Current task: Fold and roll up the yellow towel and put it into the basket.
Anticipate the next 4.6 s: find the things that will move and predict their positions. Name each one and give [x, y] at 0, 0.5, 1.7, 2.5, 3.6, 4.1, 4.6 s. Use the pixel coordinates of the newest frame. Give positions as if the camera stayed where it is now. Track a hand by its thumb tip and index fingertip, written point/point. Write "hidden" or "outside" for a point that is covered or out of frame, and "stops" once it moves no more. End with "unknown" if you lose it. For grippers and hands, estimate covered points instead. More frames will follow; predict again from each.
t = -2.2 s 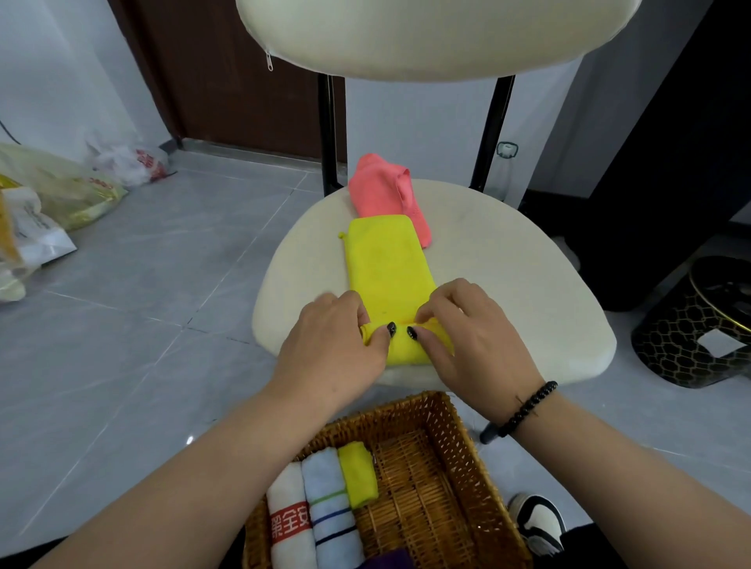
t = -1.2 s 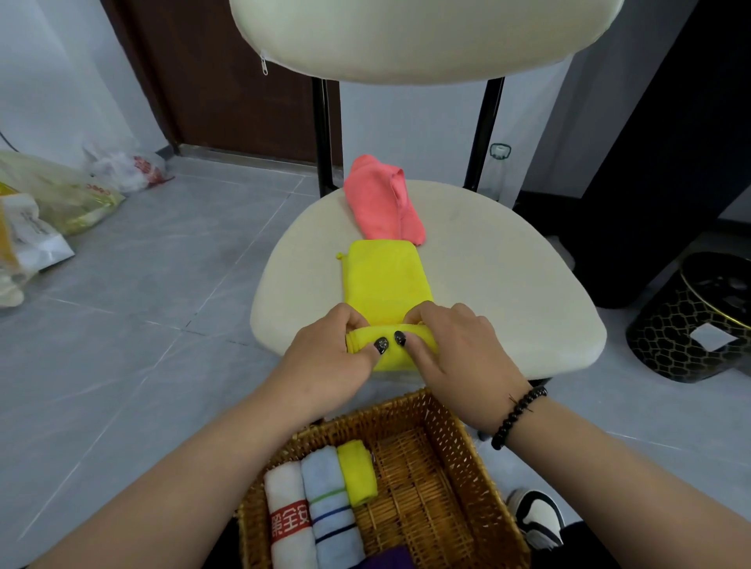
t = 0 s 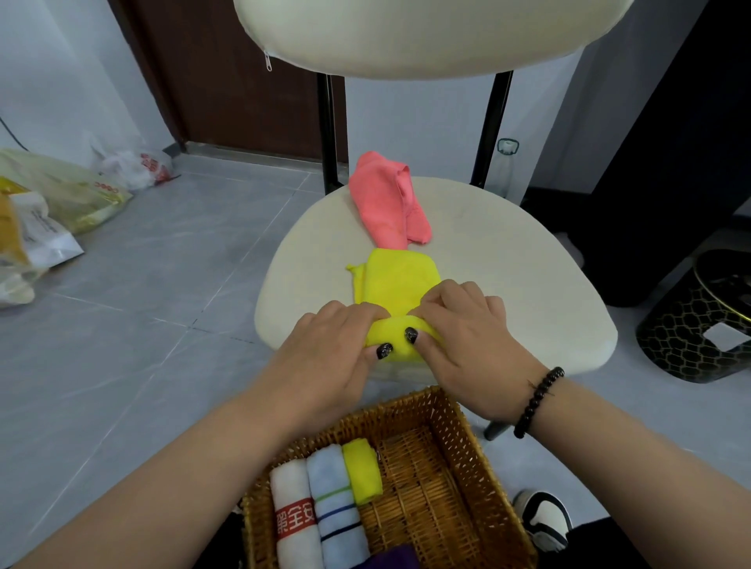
yellow towel: [397, 305] [392, 294] [375, 305] [392, 399] [408, 508] [392, 530] [381, 530]
left hand: [385, 335]/[395, 303] [383, 290]/[379, 288] [360, 318]/[378, 320] [399, 375]/[382, 346] [370, 456]/[369, 459] [359, 560]/[362, 542] outside/[369, 564]
right hand: [413, 327]/[400, 318] [400, 341]/[397, 313] [372, 307]/[387, 289] [408, 404]/[425, 363] [412, 512]/[413, 502] [392, 521]/[403, 518] [384, 525]/[394, 519]

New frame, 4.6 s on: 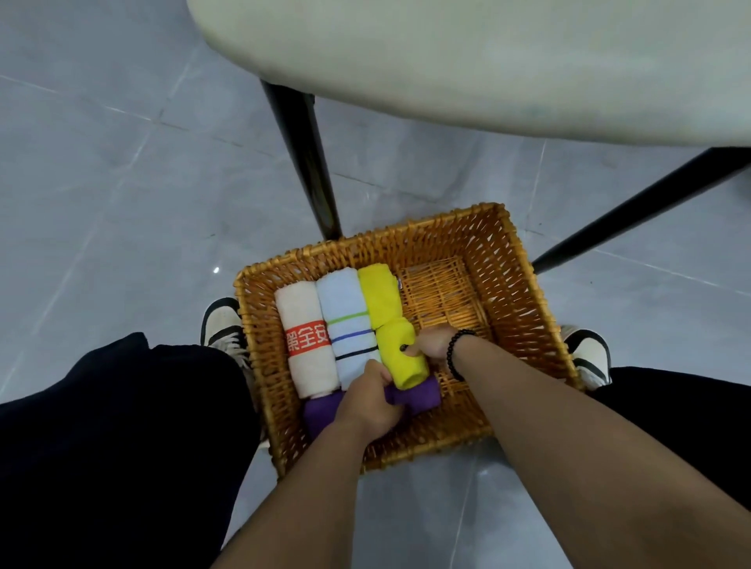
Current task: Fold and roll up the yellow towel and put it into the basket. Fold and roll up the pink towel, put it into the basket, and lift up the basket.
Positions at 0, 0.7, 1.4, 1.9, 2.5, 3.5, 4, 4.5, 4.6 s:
left hand: [404, 407]/[389, 382] [404, 395]/[391, 372] [382, 361]/[393, 355] [424, 375]/[440, 361] [414, 254]/[462, 262] outside unknown
right hand: [405, 349]/[416, 344] [396, 351]/[398, 352] [421, 343]/[427, 344] [485, 345]/[478, 351] [664, 285]/[637, 286] outside unknown

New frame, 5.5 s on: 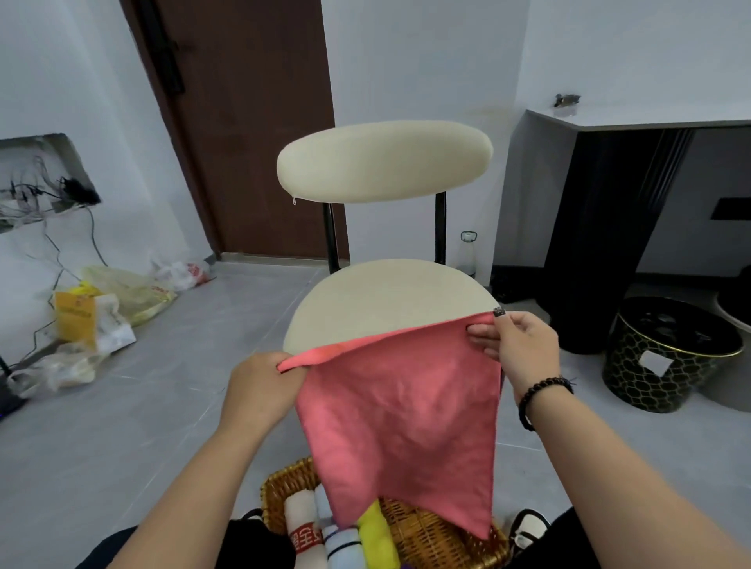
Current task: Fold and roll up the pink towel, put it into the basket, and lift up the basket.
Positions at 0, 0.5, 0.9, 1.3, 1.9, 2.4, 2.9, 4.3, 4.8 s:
pink towel: [405, 417] [383, 323] [378, 346] [378, 339] [378, 344] [383, 344] [384, 358] [386, 327] [386, 333]
left hand: [299, 360]/[286, 392] [313, 281]/[323, 292] [343, 293]/[310, 268] [358, 317]/[357, 297] [305, 317]/[297, 341] [331, 381]/[332, 392] [332, 442]/[325, 447] [319, 323]/[317, 335] [327, 317]/[319, 329]
right hand: [500, 310]/[489, 318] [428, 289]/[429, 262] [402, 295]/[421, 255] [384, 309]/[392, 293] [413, 317]/[414, 297] [435, 385]/[424, 387] [459, 413]/[458, 409] [454, 298]/[457, 313] [453, 316]/[461, 330]

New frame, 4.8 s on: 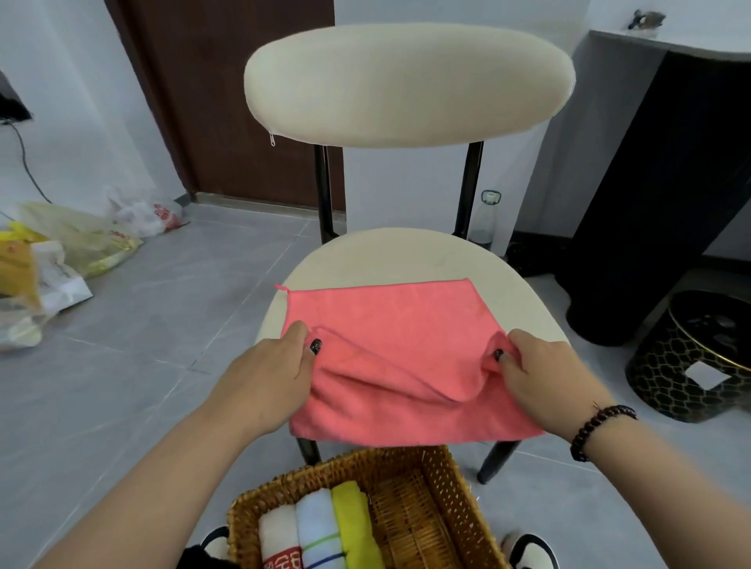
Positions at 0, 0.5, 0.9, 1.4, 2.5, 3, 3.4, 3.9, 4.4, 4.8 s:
pink towel: [401, 366] [399, 353] [394, 352] [392, 346] [394, 336] [396, 351] [395, 344] [393, 348] [392, 340] [398, 342]
left hand: [315, 334]/[301, 352] [296, 290]/[290, 305] [299, 291]/[292, 301] [298, 286]/[285, 278] [368, 439]/[375, 368] [298, 418]/[340, 389] [313, 378]/[309, 377] [311, 321]/[305, 328] [306, 307]/[293, 314] [367, 341]/[362, 319]
right hand: [502, 344]/[515, 368] [481, 292]/[488, 310] [478, 285]/[484, 300] [473, 277]/[485, 277] [408, 409]/[412, 368] [463, 442]/[427, 398] [512, 366]/[501, 369] [483, 310]/[499, 327] [476, 304]/[487, 316] [465, 302]/[474, 281]

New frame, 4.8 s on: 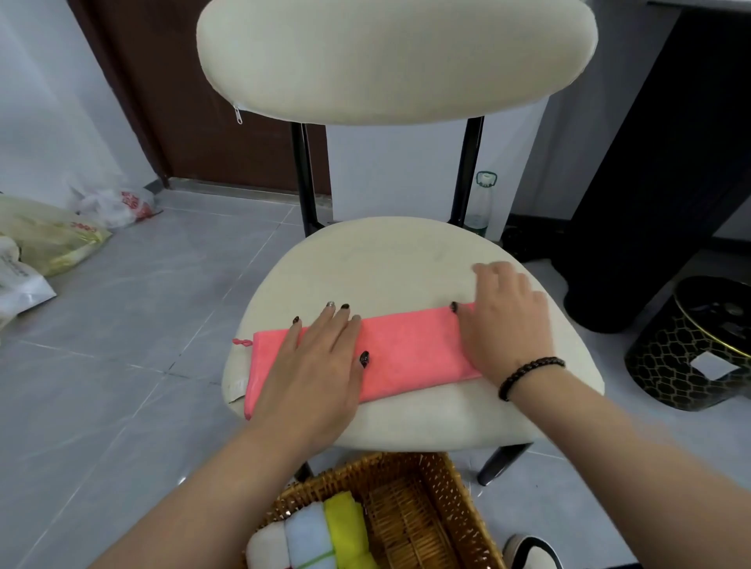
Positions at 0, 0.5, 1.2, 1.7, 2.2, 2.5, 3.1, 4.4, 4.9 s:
pink towel: [393, 354] [380, 355] [380, 356] [364, 329] [365, 324] [374, 325] [364, 345] [361, 336] [359, 347]
left hand: [357, 357]/[351, 329] [353, 365]/[326, 313] [328, 351]/[289, 344] [323, 346]/[310, 369] [353, 382]/[357, 366] [376, 410]/[378, 376] [327, 414]/[339, 406] [343, 431]/[352, 411] [339, 392]/[345, 395]
right hand: [469, 306]/[479, 282] [387, 365]/[405, 309] [372, 404]/[388, 374] [371, 322]/[384, 301] [389, 354]/[381, 340] [403, 398]/[391, 359] [408, 468]/[391, 432] [407, 416]/[401, 415] [383, 403]/[391, 400]

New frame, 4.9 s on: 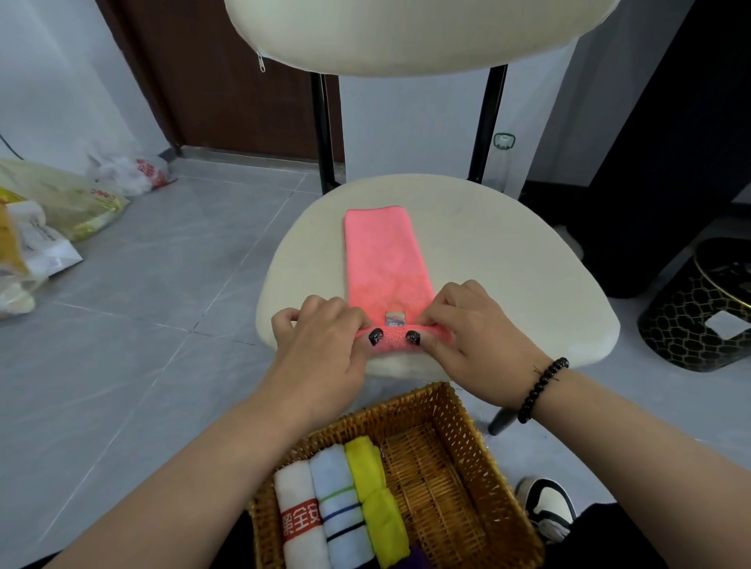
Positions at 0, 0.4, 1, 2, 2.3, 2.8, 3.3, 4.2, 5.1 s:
pink towel: [387, 282] [384, 280] [384, 279] [374, 291] [378, 286] [382, 300] [383, 297] [382, 306] [390, 314]
left hand: [369, 322]/[373, 327] [376, 308]/[364, 309] [372, 343]/[375, 325] [369, 317]/[357, 307] [373, 342]/[380, 314] [373, 348]/[381, 318] [372, 313]/[364, 297] [368, 327]/[360, 312] [385, 322]/[372, 306]
right hand: [411, 329]/[415, 333] [408, 319]/[419, 311] [422, 340]/[417, 324] [415, 331]/[403, 325] [412, 347]/[399, 322] [408, 345]/[398, 325] [394, 305]/[386, 301] [409, 335]/[392, 314] [398, 330]/[400, 310]

